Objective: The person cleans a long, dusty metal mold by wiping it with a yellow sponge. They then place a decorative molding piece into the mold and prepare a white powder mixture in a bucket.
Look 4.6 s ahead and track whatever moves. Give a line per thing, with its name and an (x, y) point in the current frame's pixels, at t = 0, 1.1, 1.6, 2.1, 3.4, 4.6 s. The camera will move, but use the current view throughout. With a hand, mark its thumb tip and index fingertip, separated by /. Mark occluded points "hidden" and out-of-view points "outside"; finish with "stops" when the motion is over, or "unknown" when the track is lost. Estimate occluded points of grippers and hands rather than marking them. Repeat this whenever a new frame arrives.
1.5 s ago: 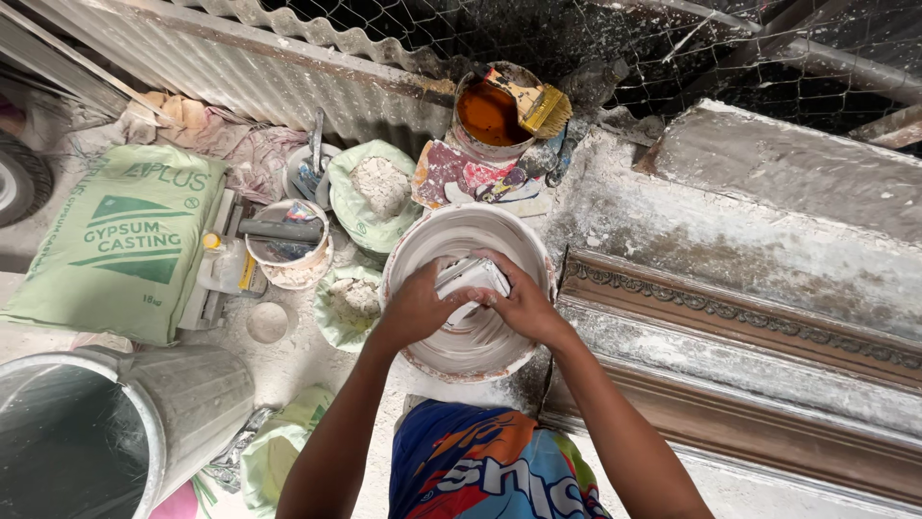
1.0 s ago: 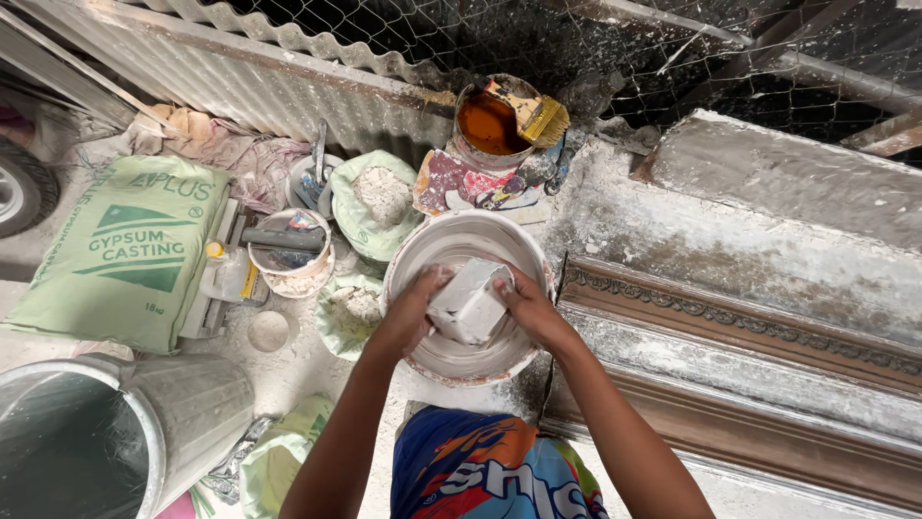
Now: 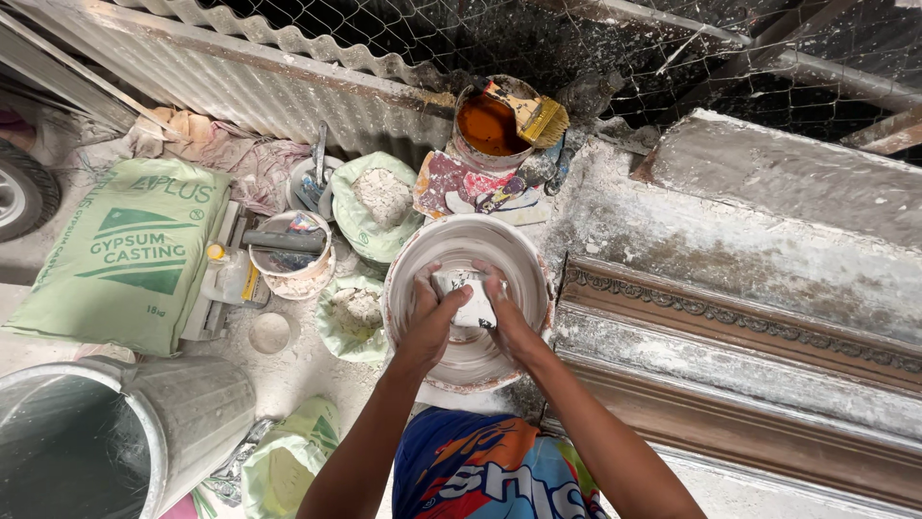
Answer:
small plaster-caked rectangular container: (464, 297) (474, 296) (464, 302) (464, 302) (468, 270) (522, 226)
scraper with purple patterned handle: (488, 198) (488, 198) (488, 198) (488, 198) (363, 300) hidden
left hand: (464, 291)/(445, 264) (474, 273)/(460, 240) (476, 198)/(484, 188) (479, 215)/(497, 200) (394, 335)/(366, 319) (417, 326)/(407, 292)
right hand: (495, 276)/(477, 267) (478, 328)/(486, 269) (467, 336)/(475, 282) (457, 330)/(477, 290) (469, 286)/(491, 242) (551, 308)/(554, 296)

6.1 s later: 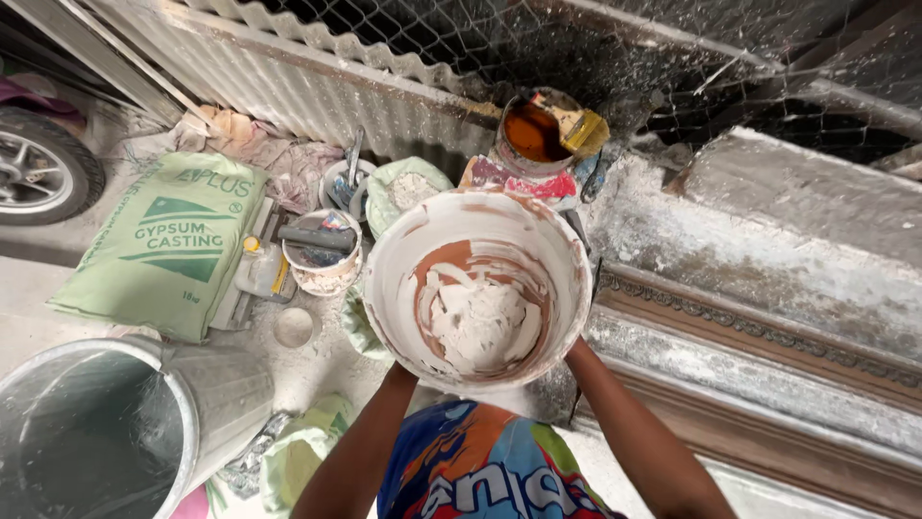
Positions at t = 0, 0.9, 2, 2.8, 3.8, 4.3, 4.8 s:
plaster-coated brown bucket: (478, 291) (515, 319) (501, 321) (459, 304) (454, 302) (466, 302) (463, 301)
scraper with purple patterned handle: hidden hidden (355, 242) (450, 279) hidden hidden hidden
left hand: (425, 278)/(449, 261) (447, 327)/(444, 294) (374, 273)/(354, 249) (452, 307)/(447, 296) (472, 289)/(468, 287) (475, 301)/(470, 290) (468, 300)/(466, 299)
right hand: (533, 278)/(521, 267) (581, 289)/(582, 259) (553, 291)/(552, 260) (453, 254)/(438, 231) (428, 246)/(420, 235) (432, 244)/(419, 232) (439, 242)/(428, 230)

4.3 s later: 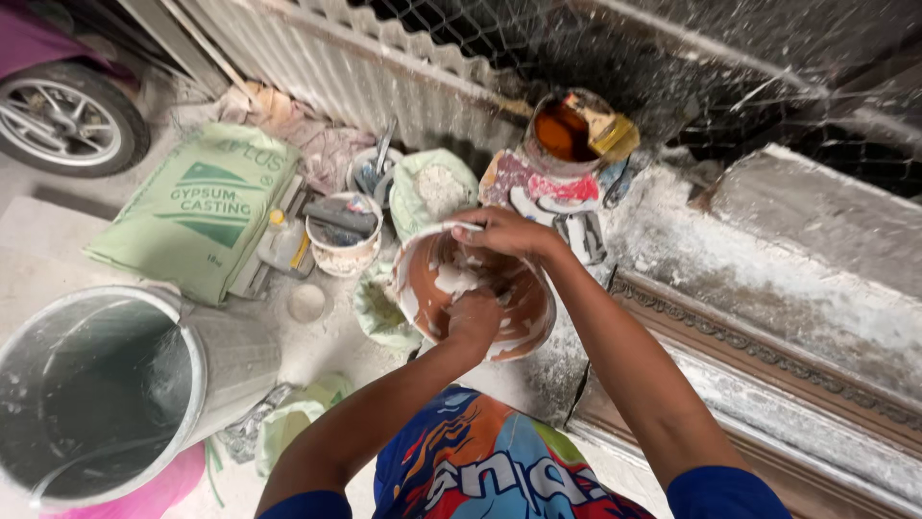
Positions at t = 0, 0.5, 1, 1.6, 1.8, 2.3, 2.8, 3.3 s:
scraper with purple patterned handle: hidden hidden (498, 286) (473, 309) (433, 272) (469, 341) (377, 300) (405, 232)
left hand: (485, 295)/(481, 283) (479, 292)/(477, 292) (500, 307)/(490, 308) (451, 338)/(446, 330) (427, 339)/(422, 332) (419, 332)/(431, 317) (379, 320)/(388, 305) (366, 259)/(372, 249)
right hand: (449, 230)/(438, 218) (456, 229)/(448, 217) (459, 225)/(456, 212) (470, 215)/(470, 201) (475, 212)/(473, 199) (472, 216)/(472, 204) (469, 226)/(461, 207) (453, 218)/(448, 213)

